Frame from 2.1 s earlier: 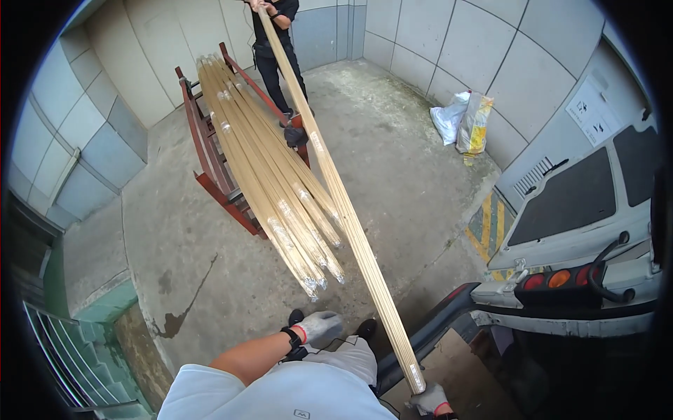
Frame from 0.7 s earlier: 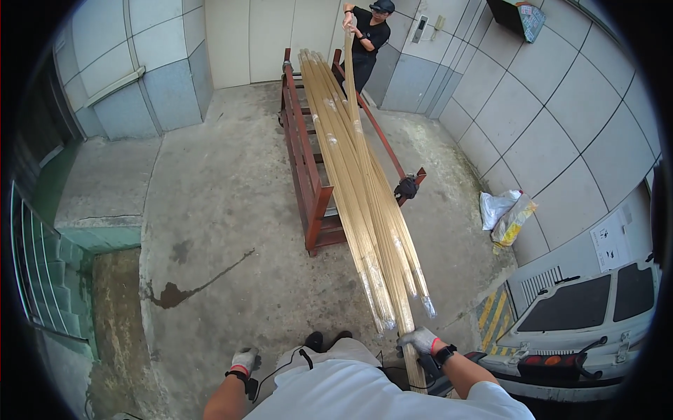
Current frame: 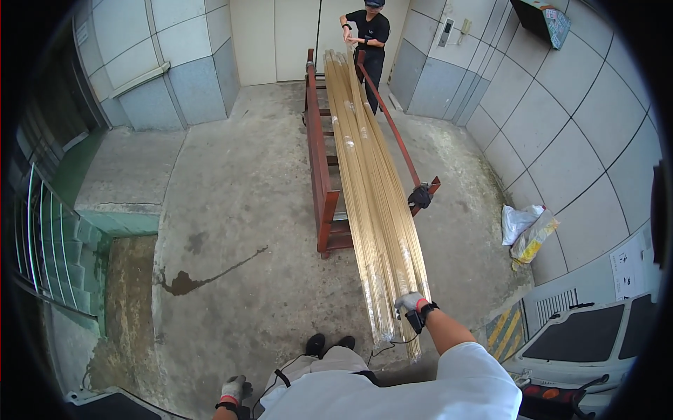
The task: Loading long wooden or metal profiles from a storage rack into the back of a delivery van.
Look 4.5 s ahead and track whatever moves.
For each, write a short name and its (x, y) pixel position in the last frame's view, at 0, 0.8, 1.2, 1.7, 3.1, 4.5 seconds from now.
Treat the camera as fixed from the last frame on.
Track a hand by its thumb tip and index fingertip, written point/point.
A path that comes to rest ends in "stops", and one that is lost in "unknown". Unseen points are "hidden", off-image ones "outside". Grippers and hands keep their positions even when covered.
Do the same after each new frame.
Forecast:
left hand: (242, 376)/(243, 377) (297, 323)/(295, 322) (371, 347)/(365, 343) outside/(412, 418) outside outside
right hand: (395, 306)/(399, 307) (419, 416)/(420, 412) outside outside outside outside

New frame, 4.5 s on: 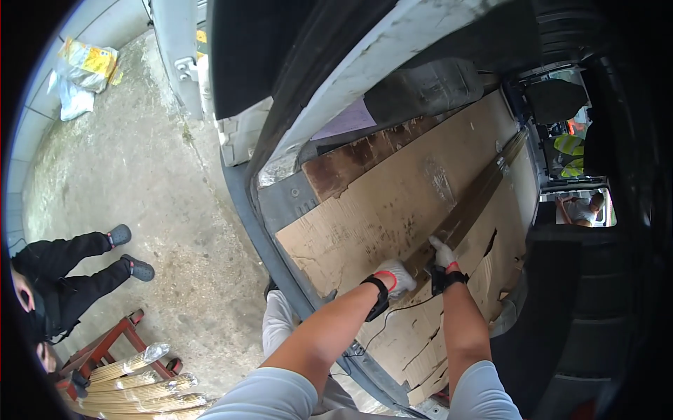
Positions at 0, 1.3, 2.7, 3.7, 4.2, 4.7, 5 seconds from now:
bundle of long golden strips: (476, 191) (451, 207) (133, 293) stops
left hand: (409, 290)/(399, 284) (363, 307)/(356, 304) (254, 418)/(252, 405) outside outside outside outside/(222, 418)
right hand: (427, 239)/(422, 239) (400, 246)/(387, 245) (245, 301)/(239, 300) (346, 336)/(338, 333) (353, 355)/(350, 350) (361, 362)/(361, 354) (360, 350)/(353, 344)

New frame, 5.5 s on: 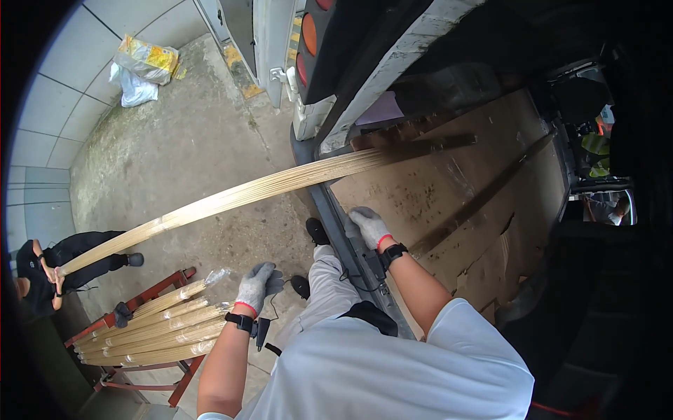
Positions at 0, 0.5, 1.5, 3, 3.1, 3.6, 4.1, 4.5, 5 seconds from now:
bundle of long golden strips: (221, 202) (221, 202) (197, 212) outside outside (145, 415) (137, 389) (142, 384) (147, 364)
left hand: (271, 266)/(275, 267) (268, 204)/(286, 206) (261, 195)/(276, 186) outside/(266, 406) outside outside/(221, 414) (217, 405)/(213, 380) (204, 401)/(201, 381) (238, 390)/(244, 381)
right hand: (354, 213)/(351, 214) (397, 184)/(403, 169) (438, 169)/(425, 151) outside/(329, 418) outside outside (253, 413)/(250, 394) (236, 406)/(229, 388) (223, 341)/(220, 339)

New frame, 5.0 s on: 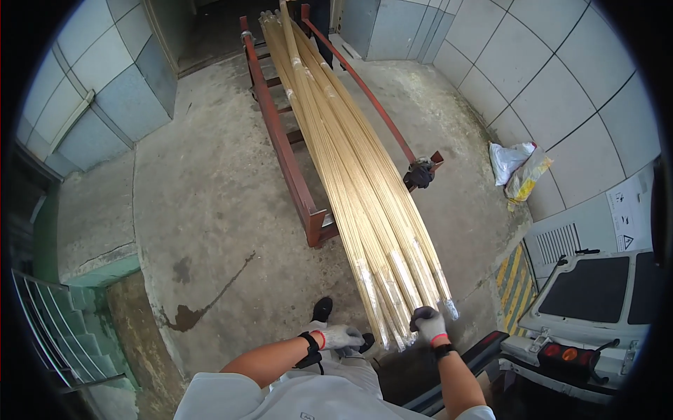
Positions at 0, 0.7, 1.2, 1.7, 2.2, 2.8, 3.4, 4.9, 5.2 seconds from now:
bundle of long golden strips: (328, 163) (309, 187) stops
pale purple paper sheet: hidden hidden (507, 375) (507, 375) (507, 375) (509, 377) (510, 381) (516, 315) (516, 315)
left hand: (367, 341)/(364, 341) (364, 349)/(357, 348) (403, 382)/(394, 376) (452, 408)/(444, 405) outside (497, 388)/(502, 381) (493, 391)/(502, 383) outside outside
right hand: (419, 324)/(418, 320) (399, 404)/(400, 400) outside outside outside outside outside outside outside

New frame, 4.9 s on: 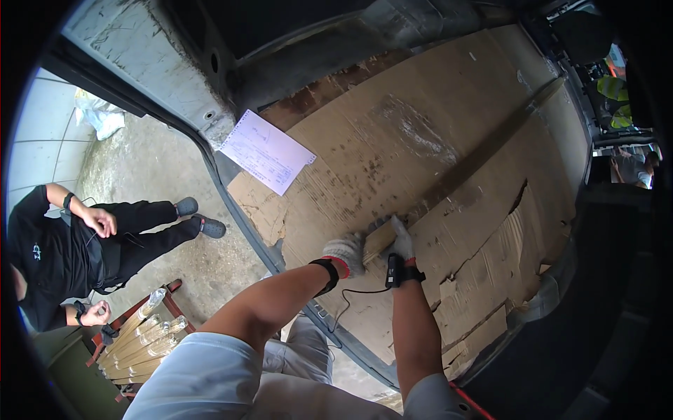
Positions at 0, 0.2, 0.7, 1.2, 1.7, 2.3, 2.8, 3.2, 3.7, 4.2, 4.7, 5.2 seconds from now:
bundle of long golden strips: (478, 156) (465, 156) (457, 157) (457, 170) (454, 194) (422, 212) (415, 213) (433, 221) (388, 291) (252, 357) (194, 370) (319, 293)
left hand: (362, 267)/(356, 239) (375, 262)/(371, 242) (384, 260)/(380, 250) (368, 292)/(370, 280) (302, 333)/(300, 317) (322, 319)/(317, 307) (323, 321)/(321, 311) (337, 346)/(338, 332) (244, 401)/(252, 393) (173, 389)/(184, 383) (189, 368)/(188, 362) (227, 363)/(243, 363)
right hand: (398, 216)/(386, 213) (397, 218)/(387, 215) (407, 219)/(398, 215) (387, 243)/(379, 242) (385, 243)/(372, 239) (403, 229)/(392, 228) (414, 222)/(400, 218) (418, 232)/(408, 229) (329, 317)/(322, 315) (209, 350)/(206, 346) (202, 399)/(207, 395) (374, 287)/(365, 285)

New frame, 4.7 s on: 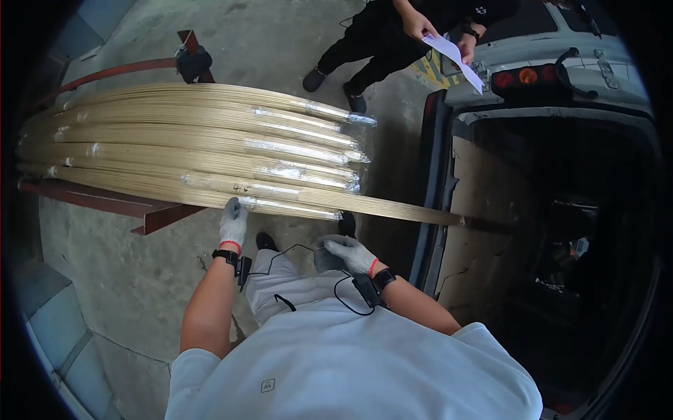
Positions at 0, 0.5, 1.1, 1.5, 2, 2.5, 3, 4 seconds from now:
bundle of long golden strips: (363, 205) (407, 229) (425, 223) (366, 226) (301, 212) (253, 195) (359, 210) (363, 228)
left hand: (242, 207)/(236, 201) (359, 226)/(363, 237) (382, 207)/(384, 207) (400, 208)/(402, 209) (386, 206)/(386, 206) (278, 200)/(271, 202) (371, 229)/(365, 225) (415, 239)/(410, 231)
right hand: (325, 246)/(318, 247) (452, 241)/(440, 240) (458, 230)/(443, 231) (467, 231)/(451, 228) (459, 220)/(448, 218) (398, 206)/(388, 205) (444, 246)/(439, 245) (454, 234)/(449, 228)

